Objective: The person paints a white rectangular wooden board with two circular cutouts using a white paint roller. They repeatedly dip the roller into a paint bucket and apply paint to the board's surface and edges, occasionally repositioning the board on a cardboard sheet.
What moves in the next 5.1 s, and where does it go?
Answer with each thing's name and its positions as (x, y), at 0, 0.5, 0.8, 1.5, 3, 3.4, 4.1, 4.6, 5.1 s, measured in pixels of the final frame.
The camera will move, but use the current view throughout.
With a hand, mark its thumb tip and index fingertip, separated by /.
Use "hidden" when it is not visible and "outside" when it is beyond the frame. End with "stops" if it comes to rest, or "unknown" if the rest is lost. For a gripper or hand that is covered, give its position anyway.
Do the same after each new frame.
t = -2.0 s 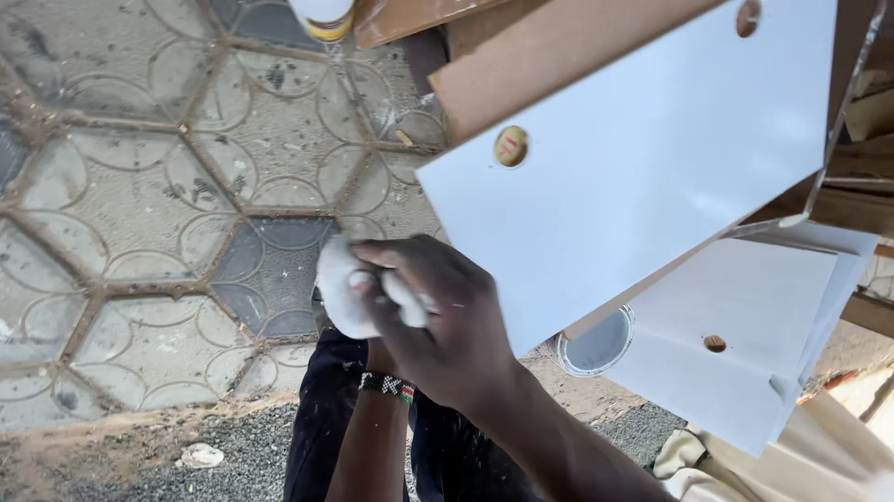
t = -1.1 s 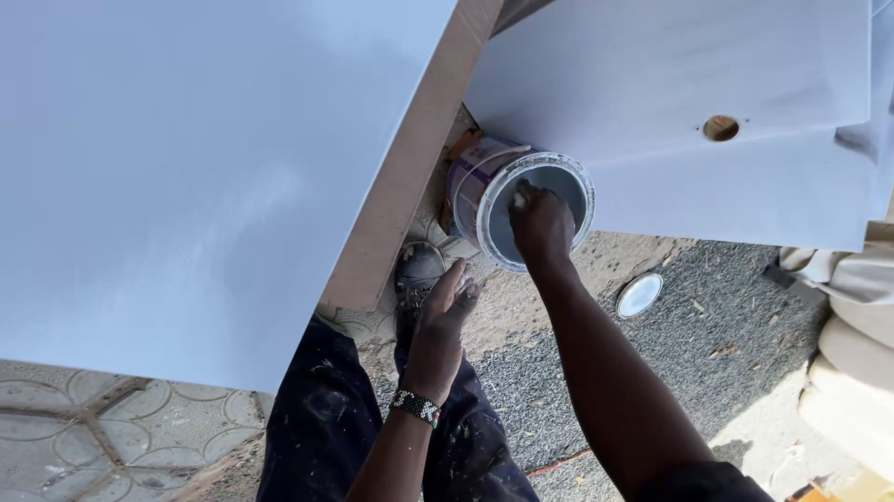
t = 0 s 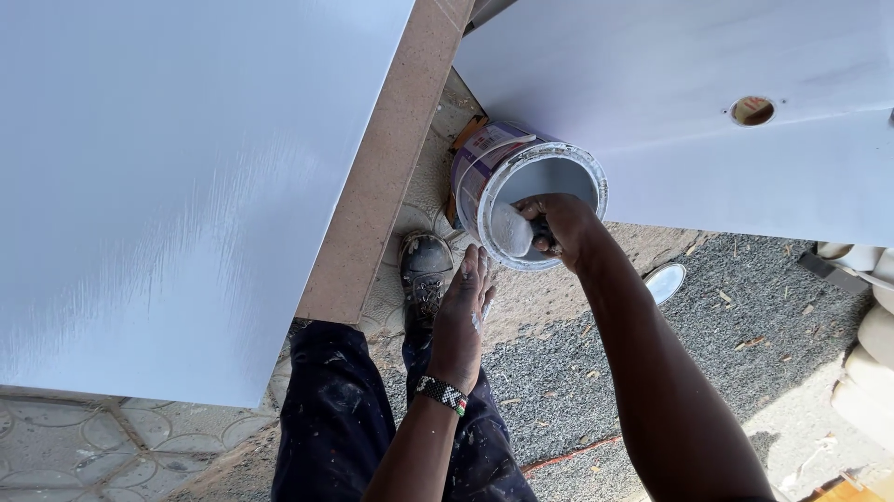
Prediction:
white paint applicator pad: (513, 229) (517, 229) (521, 230) (527, 249) (220, 188) (240, 126) (305, 50) (257, 259) outside
left hand: (468, 262)/(473, 246) (453, 263)/(470, 240) (450, 265)/(470, 244) (304, 413)/(383, 390) (137, 365)/(147, 304) (294, 450)/(290, 313) outside/(70, 436) outside outside
right hand: (527, 215)/(516, 213) (520, 206)/(524, 213) (532, 207)/(532, 217) (599, 164)/(493, 203) (262, 252)/(209, 162) (363, 182)/(318, 180) (296, 56)/outside (271, 301)/(283, 290) outside

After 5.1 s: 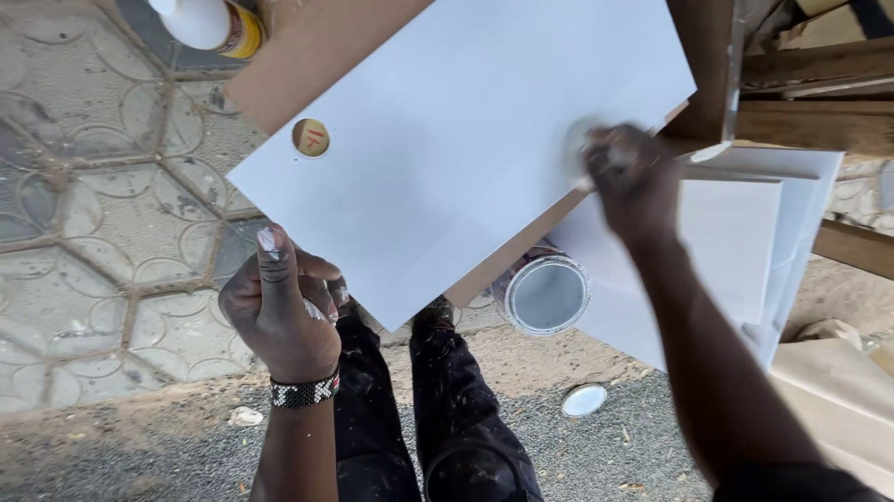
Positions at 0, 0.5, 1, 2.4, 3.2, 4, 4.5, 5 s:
white paint applicator pad: (585, 149) (522, 200) (607, 121) (402, 244) (580, 95) (643, 51) (369, 234) (519, 317)
left hand: (268, 239)/(327, 268) (209, 204)/(264, 263) (251, 47)/(279, 31) (347, 31)/(368, 16) (292, 33)/(324, 17) (342, 75)/(365, 47) (232, 20)/(280, 6) (480, 300)/(492, 283)
right hand: (587, 154)/(588, 142) (523, 221)/(538, 200) (616, 113)/(613, 113) (401, 268)/(398, 255) (583, 94)/(590, 95) (650, 52)/(665, 46) (365, 262)/(371, 250) (525, 318)/(528, 306)

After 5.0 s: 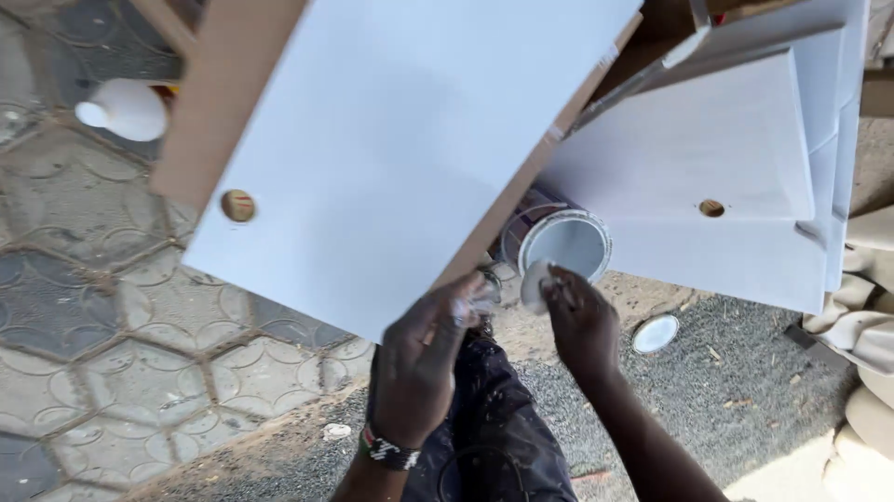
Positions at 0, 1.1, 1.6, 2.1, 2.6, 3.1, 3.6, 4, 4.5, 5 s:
white paint applicator pad: (538, 286) (552, 253) (556, 267) (564, 266) (554, 256) (601, 191) (451, 75) (483, 62) (389, 210) outside
left hand: (456, 304)/(475, 274) (515, 269)/(515, 262) (504, 270)/(514, 261) (500, 270)/(513, 261) (499, 276)/(514, 265) (514, 307)/(537, 296) (184, 254)/(219, 239) (163, 207)/(190, 184) (103, 218)/(141, 196) (172, 229)/(204, 208)
right hand: (543, 286)/(546, 271) (564, 241)/(562, 249) (561, 254)/(559, 258) (567, 255)/(570, 261) (564, 249)/(565, 255) (607, 206)/(589, 197) (447, 95)/(450, 83) (501, 62)/(491, 58) (396, 228)/(390, 220) outside

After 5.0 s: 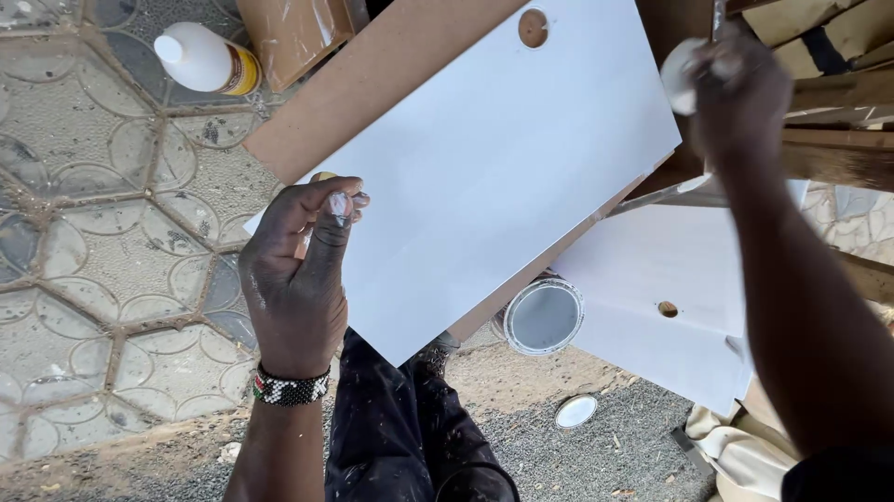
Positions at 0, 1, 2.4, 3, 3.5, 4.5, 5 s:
white paint applicator pad: (687, 75) (676, 74) (417, 223) (720, 171) (532, 319) (527, 322) (537, 329)
left hand: (335, 200)/(352, 189) (328, 200)/(349, 189) (303, 189)/(324, 180) (530, 330)/(544, 322) (509, 358)/(504, 344) (506, 318)/(495, 314) (501, 318)/(499, 314)
right hand: (698, 80)/(688, 70) (679, 68)/(682, 78) (440, 245)/(426, 218) (747, 164)/(742, 183) (527, 326)/(535, 315) (537, 320)/(542, 324) (538, 316)/(546, 323)

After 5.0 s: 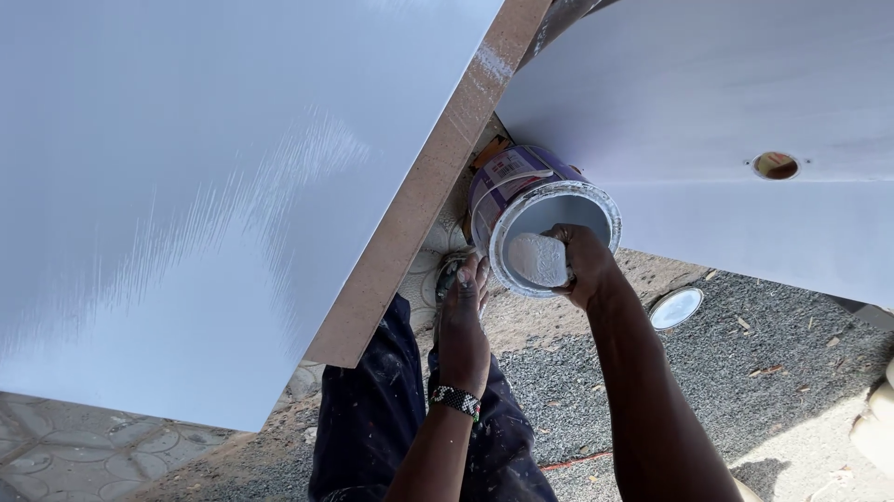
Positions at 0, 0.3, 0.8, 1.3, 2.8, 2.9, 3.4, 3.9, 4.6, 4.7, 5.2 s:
white paint applicator pad: (538, 259) (538, 261) (478, 124) outside outside (98, 264) outside outside outside hidden hidden
left hand: (462, 269)/(477, 254) (466, 276)/(481, 255) (192, 405)/(289, 366) outside outside unknown
right hand: (537, 237)/(549, 246) (545, 243)/(542, 248) (511, 90)/(451, 124) outside outside (107, 284)/(123, 256) outside outside outside unknown

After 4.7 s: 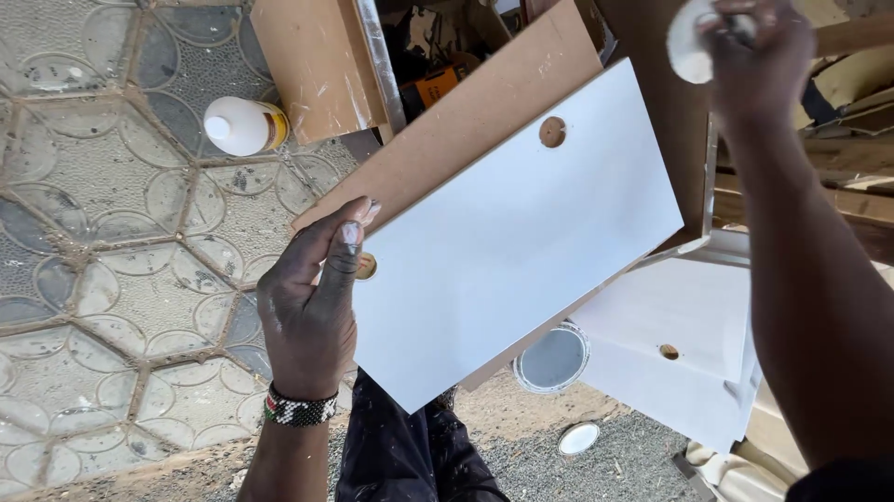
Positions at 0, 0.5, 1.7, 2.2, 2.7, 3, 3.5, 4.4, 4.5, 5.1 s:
white paint applicator pad: (696, 40) hidden (536, 262) (535, 114) (257, 326) (222, 386) (266, 290) (692, 198) (694, 137) (684, 184)
left hand: (345, 230)/(362, 203) (164, 294)/(184, 260) (242, 320)/(258, 283) (270, 311)/(280, 281) (43, 458)/(58, 417) (44, 498)/(56, 459) outside/(163, 476) (596, 384)/(599, 355) (641, 351)/(644, 324) (619, 320)/(618, 302)
right hand: (705, 30)/(708, 26) (301, 381)/(289, 363) (544, 249)/(551, 230) (508, 86)/(523, 69) (217, 314)/(243, 284) (206, 373)/(218, 361) (276, 303)/(263, 292) (717, 190)/(704, 178) (726, 125)/(706, 112) (701, 167)/(680, 172)

